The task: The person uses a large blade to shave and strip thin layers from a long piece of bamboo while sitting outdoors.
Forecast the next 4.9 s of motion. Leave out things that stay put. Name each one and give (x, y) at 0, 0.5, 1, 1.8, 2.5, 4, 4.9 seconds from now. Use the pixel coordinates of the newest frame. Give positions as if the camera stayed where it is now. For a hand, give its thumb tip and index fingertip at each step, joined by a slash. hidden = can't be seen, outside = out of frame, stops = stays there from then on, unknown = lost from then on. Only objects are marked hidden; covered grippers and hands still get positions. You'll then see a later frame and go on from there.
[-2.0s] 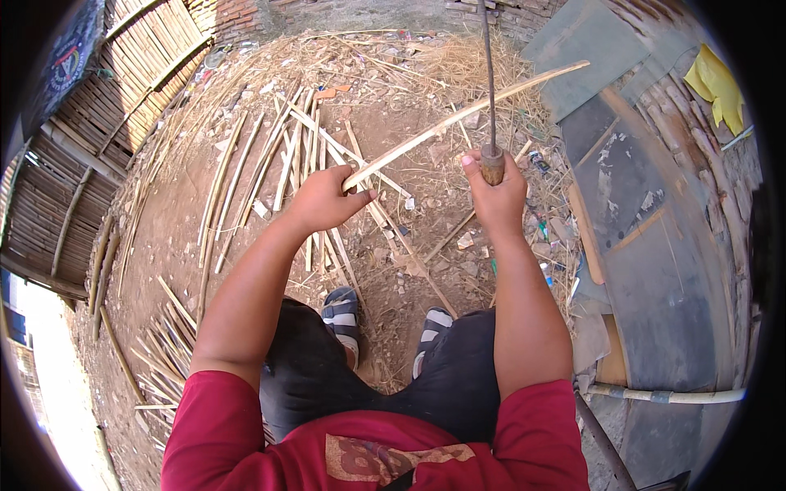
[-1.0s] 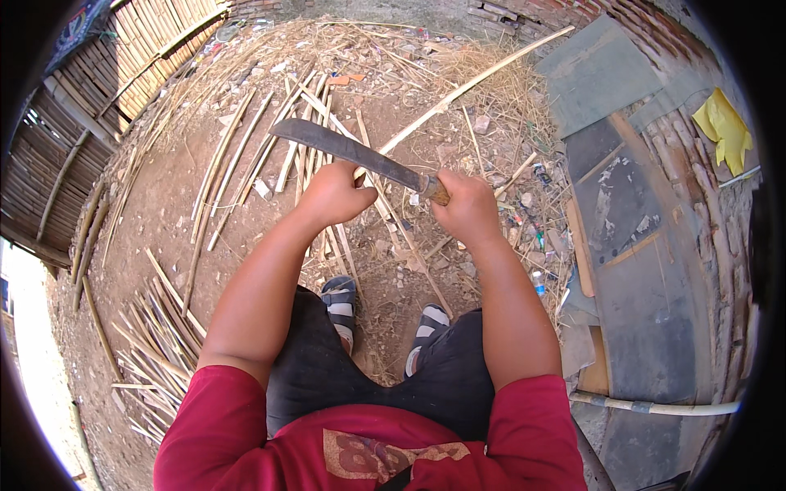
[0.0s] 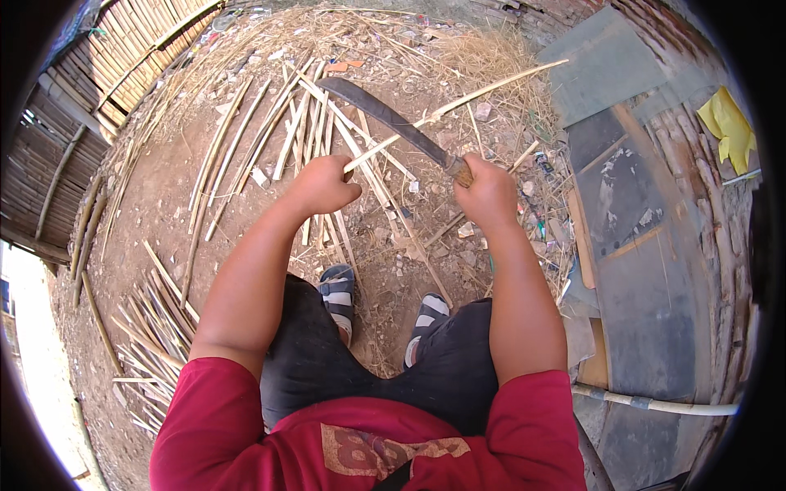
long bamboo strip: (415, 126) (407, 130) (425, 138) (408, 138) (408, 137) (402, 144) (356, 141)
machete with wooden handle: (400, 125) (448, 105) (398, 132) (413, 121) (446, 106) (441, 111) (407, 125)
left hand: (354, 190)/(345, 181) (343, 189)/(334, 182) (353, 200)/(341, 196) (353, 198)/(337, 193) (345, 187)/(336, 178) (336, 196)/(328, 187) (278, 222)/(262, 215)
right hand: (459, 178)/(465, 168) (481, 176)/(488, 165) (464, 177)/(470, 165) (468, 178)/(476, 169) (487, 172)/(491, 160) (481, 178)/(488, 169) (457, 185)/(459, 172)

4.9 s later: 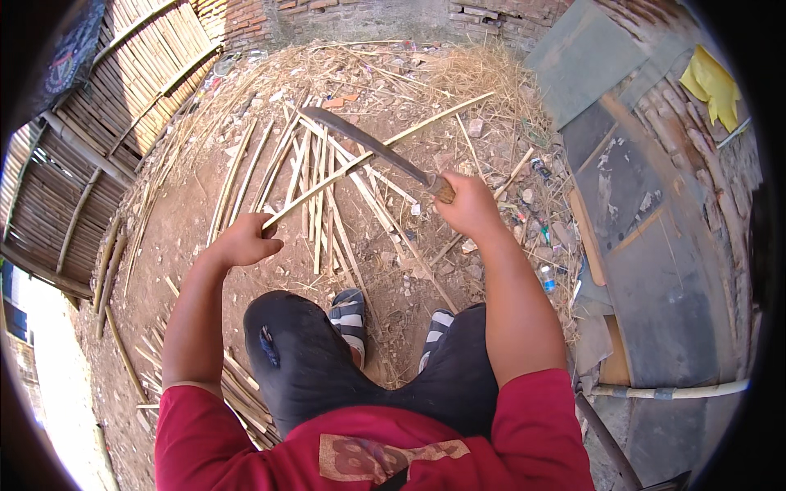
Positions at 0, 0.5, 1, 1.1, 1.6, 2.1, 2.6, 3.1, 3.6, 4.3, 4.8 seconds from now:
long bamboo strip: (341, 172) (332, 205) (323, 194) (327, 193) (334, 176) (416, 178) (450, 191) (383, 171) (321, 188) (266, 217) (271, 213)
machete with wooden handle: (383, 151) (349, 194) (381, 155) (458, 115) (496, 105) (592, 132) (558, 109) (536, 98) (402, 125) (382, 139) (323, 209)
left hand: (280, 249)/(265, 245) (266, 273)/(253, 268) (240, 278)/(229, 275) (234, 277)/(224, 275) (248, 264)/(236, 264) (332, 226)/(316, 216) (445, 204)/(439, 170) (385, 130)/(382, 114) (294, 123)/(288, 104) (154, 164)/(206, 167) (163, 161)/(198, 175)
right hand: (436, 200)/(437, 187) (424, 208)/(416, 187) (437, 201)/(438, 190) (464, 184)/(473, 172) (460, 163)/(462, 170) (522, 146)/(526, 145) (483, 150)/(476, 144) (486, 156)/(490, 162) (418, 201)/(432, 193) (390, 213)/(399, 207) (353, 272)/(369, 254)

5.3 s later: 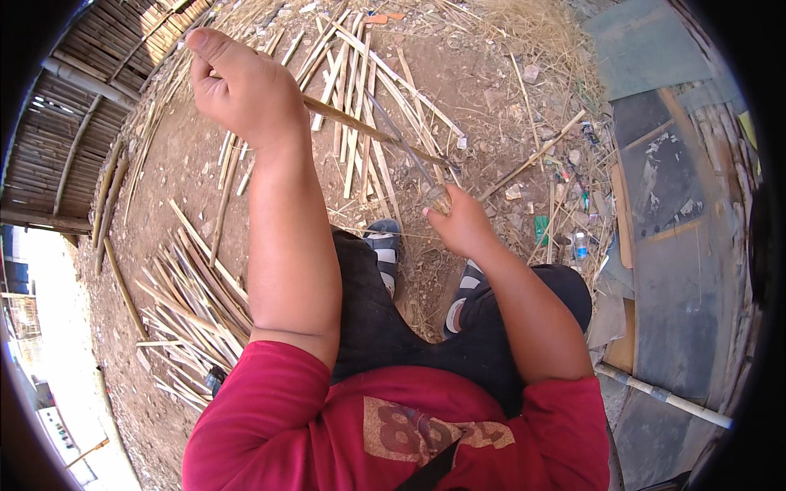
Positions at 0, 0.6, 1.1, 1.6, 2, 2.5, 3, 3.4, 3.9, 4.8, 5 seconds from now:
long bamboo strip: (356, 124) (362, 125) (370, 125) (377, 119) (383, 120) (372, 123) (356, 137) (358, 136) (344, 134) (335, 131) (334, 130)
machete with wooden handle: (405, 146) (399, 144) (408, 149) (394, 142) (397, 141) (407, 151) (379, 158) (390, 174) (382, 167) (379, 168) (405, 184)
left hand: (194, 37)/(246, 60) (211, 24)/(269, 61) (206, 25)/(274, 54) (204, 19)/(271, 47) (207, 18)/(270, 44) (174, 23)/(222, 38) (162, 17)/(231, 21) (218, 16)/(234, 22) (161, 29)/(209, 42) (156, 39)/(210, 48) (154, 39)/(200, 46)
right hand: (427, 209)/(443, 188) (425, 220)/(436, 193) (424, 217)/(437, 198) (421, 213)/(431, 196) (423, 210)/(434, 191) (416, 213)/(426, 198) (401, 223)/(409, 209) (410, 227)/(418, 214) (400, 225)/(409, 207) (406, 228)/(413, 214) (411, 227)/(421, 214)

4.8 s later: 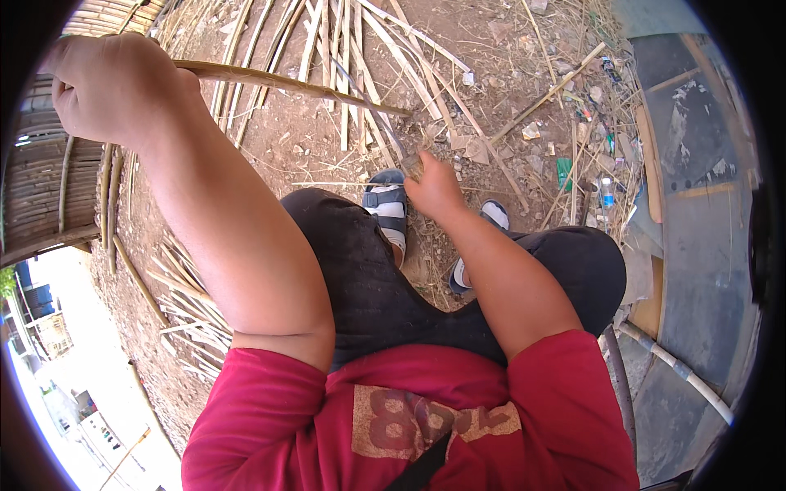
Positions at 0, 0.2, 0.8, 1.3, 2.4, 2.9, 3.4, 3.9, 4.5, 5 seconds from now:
machete with wooden handle: (375, 115) (408, 131) (365, 108) (359, 102) (403, 127) (392, 126) (402, 123) (391, 125) (364, 102) (387, 120)
right hand: (412, 180)/(419, 163) (418, 179)/(429, 163) (406, 173)/(415, 152) (398, 172)/(407, 151) (413, 170)/(422, 158) (411, 176)/(419, 163) (400, 175)/(405, 173) (411, 177)/(420, 164) (396, 169)/(404, 156) (401, 173)/(409, 157)

